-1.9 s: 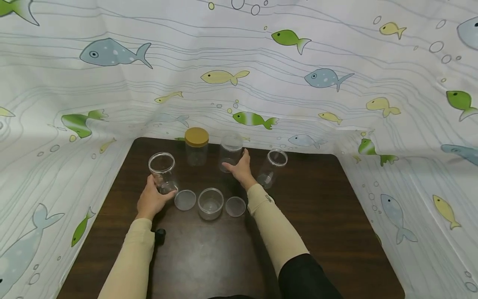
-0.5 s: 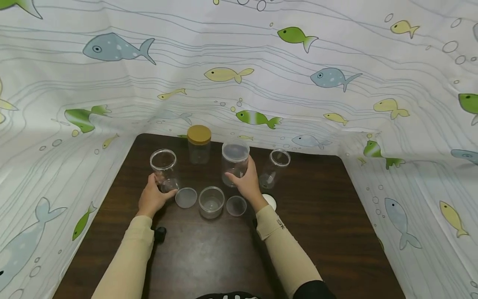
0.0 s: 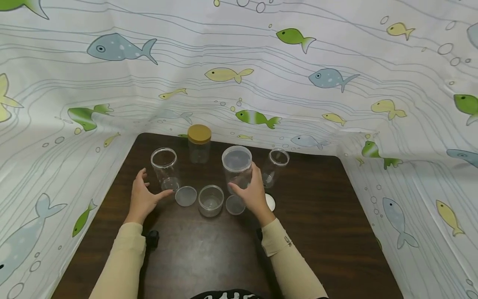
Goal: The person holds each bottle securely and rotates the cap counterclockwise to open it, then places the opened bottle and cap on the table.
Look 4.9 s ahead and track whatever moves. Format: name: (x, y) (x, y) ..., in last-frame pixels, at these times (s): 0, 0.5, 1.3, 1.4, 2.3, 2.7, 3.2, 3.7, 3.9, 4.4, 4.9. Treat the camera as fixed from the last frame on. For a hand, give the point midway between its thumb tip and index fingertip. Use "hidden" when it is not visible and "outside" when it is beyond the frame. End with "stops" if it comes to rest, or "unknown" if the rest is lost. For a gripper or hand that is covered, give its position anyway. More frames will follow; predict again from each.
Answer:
wide clear plastic jar: (238, 173) (235, 181) (226, 199) (227, 198) (231, 196) (231, 194) (233, 187) (230, 202) (230, 204) (232, 189) hidden
large translucent lid: (237, 159) (230, 165) (216, 188) (216, 187) (219, 184) (220, 182) (221, 176) (221, 186) (221, 188) (221, 177) (218, 177)
left hand: (151, 179) (166, 175) (216, 188) (218, 187) (217, 181) (220, 183) (221, 176) (219, 185) (220, 188) (221, 176) (218, 175)
right hand: (235, 172) (232, 181) (221, 200) (222, 199) (226, 198) (226, 196) (231, 191) (228, 200) (227, 201) (228, 192) unknown

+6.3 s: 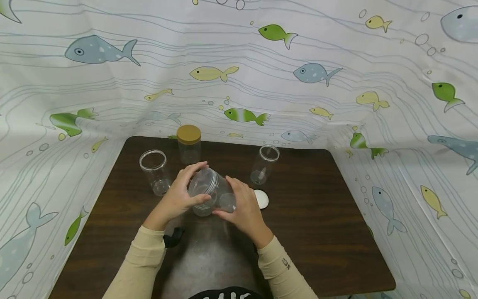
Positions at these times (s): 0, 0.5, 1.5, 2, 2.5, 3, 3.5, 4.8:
wide clear plastic jar: (218, 193) (221, 191) (228, 187) (226, 188) (222, 188) (236, 179) (241, 173) (242, 172)
large translucent lid: (202, 184) (198, 183) (194, 185) (193, 185) (191, 185) (173, 187) (162, 199) (156, 210)
left hand: (206, 180) (199, 180) (191, 183) (188, 185) (189, 185) (173, 187) (158, 199) (150, 212)
right hand: (215, 197) (217, 196) (224, 188) (223, 187) (219, 191) (233, 183) (238, 174) (240, 173)

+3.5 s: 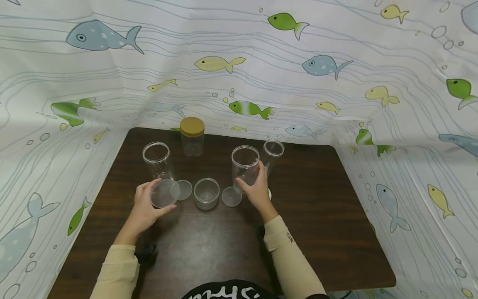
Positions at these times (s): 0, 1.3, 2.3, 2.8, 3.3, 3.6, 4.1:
large translucent lid: (165, 193) (158, 203) stops
left hand: (161, 193) (152, 205) stops
right hand: (242, 169) (244, 168) (242, 182) (209, 166) (194, 148) (193, 145) (191, 136)

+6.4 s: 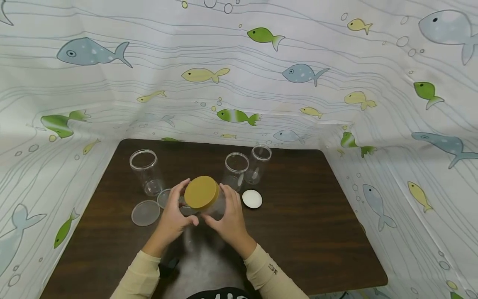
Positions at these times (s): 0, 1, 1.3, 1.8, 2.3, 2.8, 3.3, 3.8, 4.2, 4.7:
clear jar with yellow lid: (211, 205) (215, 207) (217, 213) (207, 207) (209, 213) (207, 212) (207, 210) (209, 216) (208, 214) (209, 210)
left hand: (187, 199) (206, 195) (207, 198) (197, 190) (196, 194) (196, 193) (194, 192) (196, 196) (196, 196) (193, 188)
right hand: (206, 202) (208, 204) (208, 204) (203, 207) (203, 210) (200, 209) (202, 207) (202, 215) (202, 213) (204, 208)

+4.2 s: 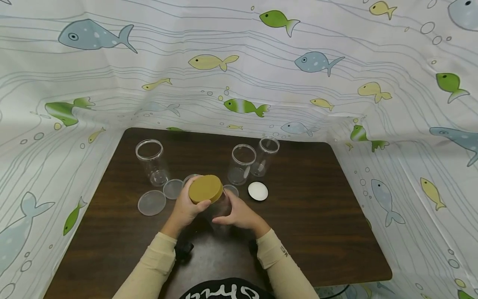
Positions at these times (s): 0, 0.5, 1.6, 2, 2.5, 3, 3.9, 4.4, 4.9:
yellow screw lid: (205, 189) (209, 185) (213, 184) (213, 185) (210, 192) (213, 186) (208, 200) (210, 188) (211, 191)
left hand: (203, 189) (200, 181) (211, 186) (193, 180) (205, 191) (207, 187) (205, 199) (208, 186) (201, 190)
right hand: (208, 206) (211, 201) (216, 199) (214, 201) (214, 206) (214, 202) (212, 213) (211, 204) (212, 205)

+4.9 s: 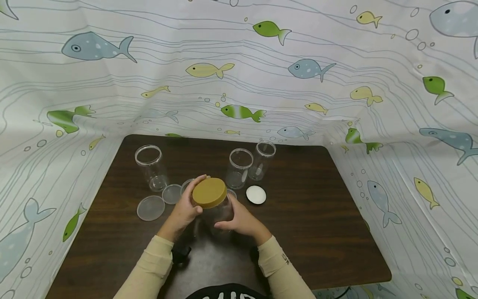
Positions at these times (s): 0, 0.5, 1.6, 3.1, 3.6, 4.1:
clear jar with yellow lid: (216, 211) (215, 223) (216, 212) (216, 211) (214, 217) (215, 207)
yellow screw lid: (209, 193) (206, 203) (208, 193) (210, 192) (204, 200) (207, 189)
left hand: (199, 192) (203, 205) (201, 192) (194, 191) (202, 201) (204, 191)

